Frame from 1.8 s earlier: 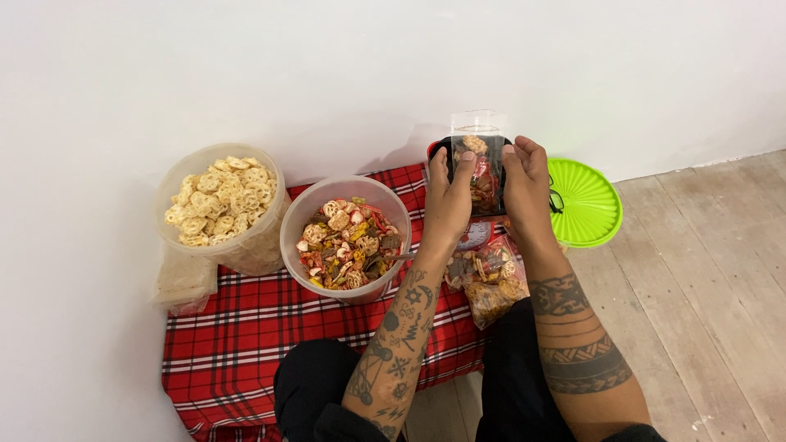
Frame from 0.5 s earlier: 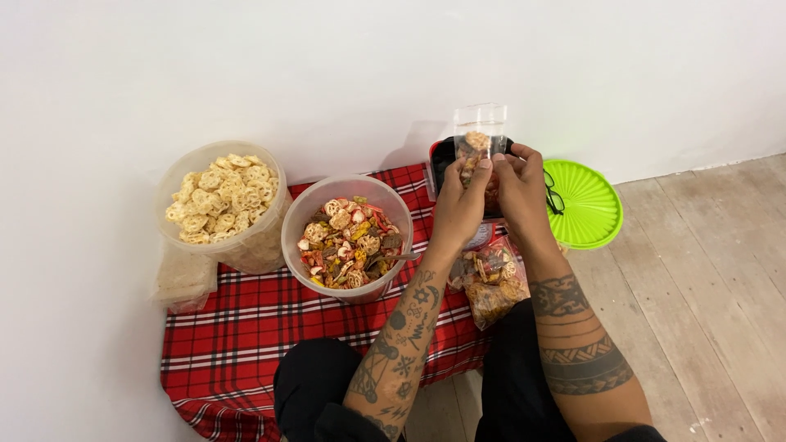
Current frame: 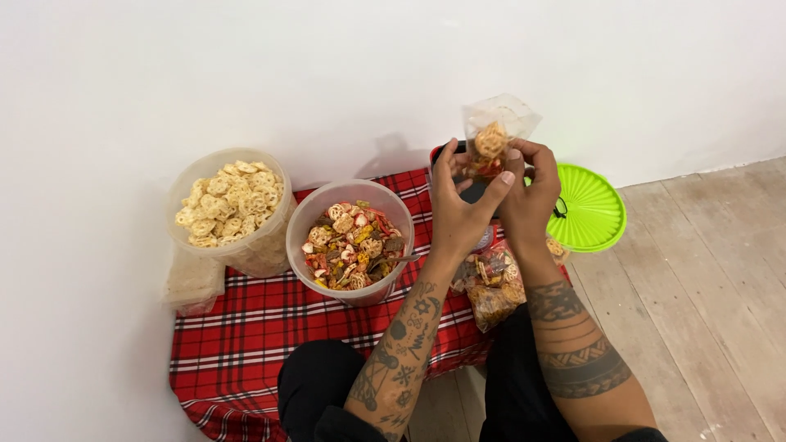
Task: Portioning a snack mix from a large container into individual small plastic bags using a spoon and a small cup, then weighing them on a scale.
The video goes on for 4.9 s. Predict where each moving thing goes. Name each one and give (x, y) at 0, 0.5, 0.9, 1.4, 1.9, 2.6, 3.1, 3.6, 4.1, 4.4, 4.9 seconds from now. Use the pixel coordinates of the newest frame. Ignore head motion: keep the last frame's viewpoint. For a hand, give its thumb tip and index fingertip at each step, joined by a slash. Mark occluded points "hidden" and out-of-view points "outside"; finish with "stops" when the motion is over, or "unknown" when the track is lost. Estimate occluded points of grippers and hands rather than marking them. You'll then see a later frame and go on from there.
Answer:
small clear plastic bag of snack mix: (494, 145) (431, 158) (327, 183) (280, 228) (267, 231) (273, 241) (268, 243) (292, 257) (299, 249) (302, 245) (314, 249)
metal spoon: (404, 259) (404, 259) (404, 259) (383, 264) (393, 244) (360, 242) (379, 203) (377, 201) (363, 224) (367, 217) (395, 189)
left hand: (509, 177)/(457, 141) (474, 164)/(418, 124) (355, 163)/(317, 141) (312, 214)/(281, 192) (295, 218)/(270, 207) (298, 227)/(273, 217) (303, 237)/(272, 219) (327, 272)/(288, 230) (332, 263)/(289, 227) (330, 260)/(294, 223) (338, 267)/(304, 237)
right hand: (514, 151)/(509, 142) (451, 194)/(447, 180) (417, 217)/(403, 213) (389, 275)/(389, 247) (400, 247)/(391, 229) (374, 244)/(362, 237) (394, 186)/(388, 190) (395, 180)/(390, 182) (365, 211)/(377, 221) (378, 199)/(388, 211) (423, 158)/(410, 159)

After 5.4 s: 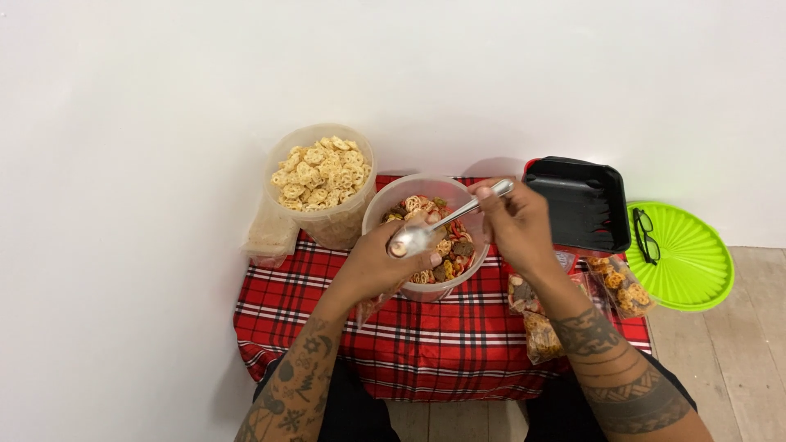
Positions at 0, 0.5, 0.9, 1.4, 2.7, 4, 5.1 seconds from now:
small clear plastic bag of snack mix: (399, 254) (394, 273) (399, 274) (396, 274) (392, 278) (382, 254) (359, 205)
metal spoon: (452, 216) (460, 212) (461, 217) (452, 226) (453, 221) (514, 166) (431, 238)
left hand: (439, 264)/(420, 238) (414, 245)/(433, 251) (421, 254)/(435, 253) (426, 257)/(436, 252) (429, 259)/(440, 248) (404, 244)/(404, 234) (392, 198)/(362, 184)
right hand: (487, 189)/(476, 187) (495, 198)/(482, 197) (492, 208)/(479, 207) (467, 223)/(455, 225) (487, 214)/(475, 212) (575, 161)/(558, 154) (444, 231)/(438, 226)

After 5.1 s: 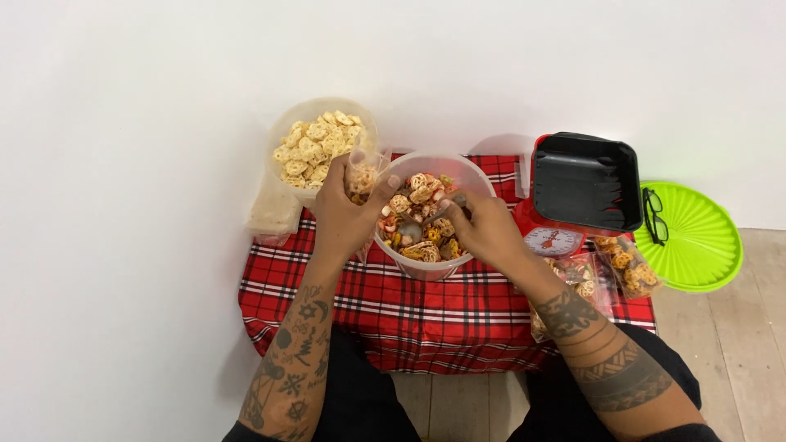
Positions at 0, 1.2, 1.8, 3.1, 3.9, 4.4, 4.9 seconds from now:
small clear plastic bag of snack mix: (362, 180) (368, 181) (371, 184) (380, 195) (400, 233) (402, 245) (405, 256)
metal spoon: (435, 217) (464, 191) (481, 179) (451, 204) (499, 170) (489, 171) (465, 205)
left hand: (396, 173)/(365, 160) (401, 180)/(371, 161) (407, 186)/(374, 162) (409, 202)/(372, 178) (430, 237)/(423, 219) (429, 229)/(432, 235) (432, 251)/(444, 227)
right hand: (449, 209)/(443, 205) (498, 169)/(483, 174) (523, 155)/(505, 160) (462, 184)/(465, 201) (549, 146)/(526, 155) (534, 161)/(514, 161) (489, 194)/(480, 199)

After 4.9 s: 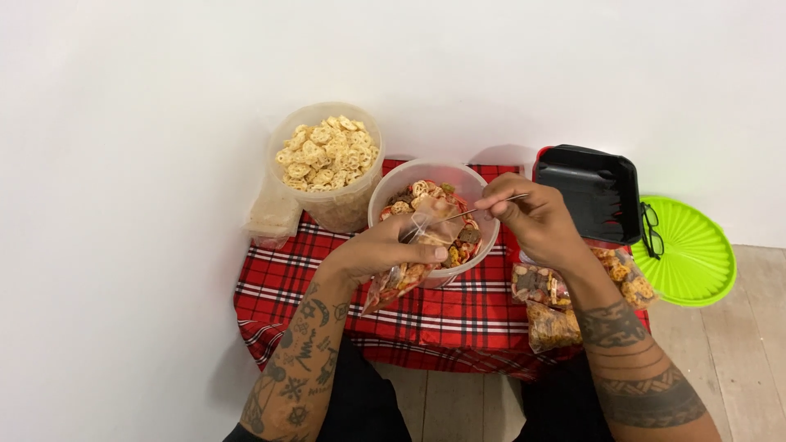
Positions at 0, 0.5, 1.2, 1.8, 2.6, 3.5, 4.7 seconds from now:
small clear plastic bag of snack mix: (407, 263) (406, 258) (380, 236) (369, 207) (392, 219) (409, 272) (414, 262)
metal spoon: (467, 212) (473, 195) (434, 225) (459, 207) (506, 179) (477, 204) (465, 223)
left hand: (434, 259)/(445, 234) (438, 255)/(443, 233) (403, 220)/(399, 198) (403, 211)/(377, 189) (418, 238)/(390, 205) (453, 249)/(454, 247) (440, 270)/(447, 245)
right hand: (491, 202)/(481, 206) (517, 180)/(502, 185) (440, 226)/(438, 225) (482, 195)/(476, 193) (551, 157)/(532, 158) (522, 172)/(509, 183) (480, 216)/(472, 217)

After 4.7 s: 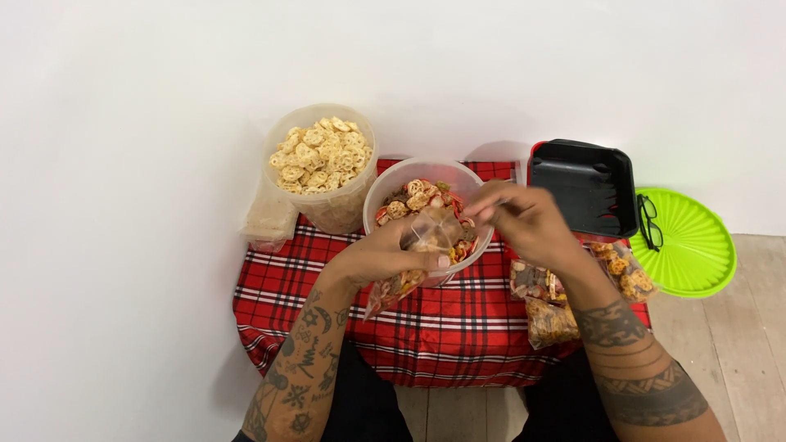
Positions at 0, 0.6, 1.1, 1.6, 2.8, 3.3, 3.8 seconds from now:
small clear plastic bag of snack mix: (411, 260) (376, 231) (376, 200) (432, 205) (440, 217) (462, 213) (566, 159)
metal spoon: (462, 221) (435, 235) (446, 249) hidden hidden hidden hidden
left hand: (437, 268)/(444, 243) (408, 210)/(392, 191) (414, 198)/(385, 173) (465, 226)/(415, 165) (441, 205)/(445, 185) (451, 208)/(455, 181) (520, 185)/(526, 161)
right hand: (476, 214)/(469, 214) (464, 230)/(449, 230) (440, 268)/(436, 245) (450, 224)/(447, 198) (469, 206)/(448, 201) (487, 186)/(483, 180) (611, 138)/(606, 134)

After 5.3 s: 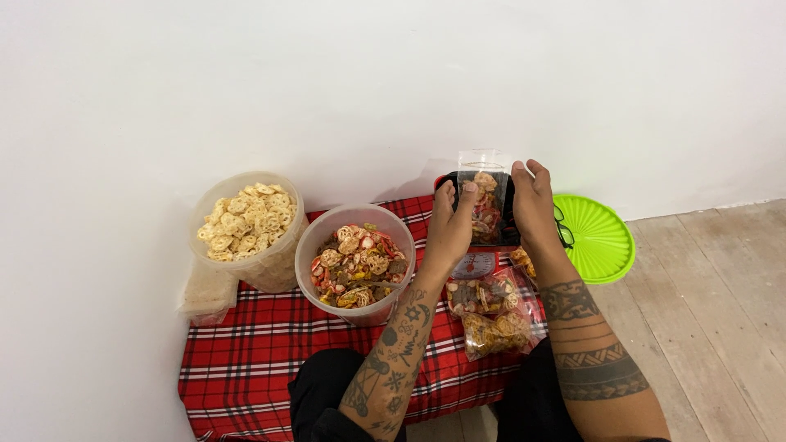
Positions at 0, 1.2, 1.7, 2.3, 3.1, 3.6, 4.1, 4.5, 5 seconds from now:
small clear plastic bag of snack mix: (483, 200) (472, 172) (403, 200) (301, 254) (283, 241) (299, 254) (303, 255) (313, 257) (326, 257)
metal spoon: hidden (382, 284) (382, 284) (382, 284) (394, 281) (373, 273) (372, 260) (403, 219) (410, 208)
left hand: (469, 182)/(448, 182) (483, 186)/(440, 167) (437, 209)/(388, 171) (286, 221)/(302, 219) (300, 238)/(286, 212) (324, 254)/(304, 223) (325, 253)/(309, 230) (340, 257)/(303, 234) (348, 264)/(315, 240)
right hand: (520, 162)/(531, 161) (495, 178)/(497, 156) (424, 215)/(417, 189) (404, 257)/(396, 239) (413, 293)/(400, 282) (385, 273)/(380, 272) (386, 247)/(385, 247) (431, 200)/(418, 202) (447, 184)/(432, 189)

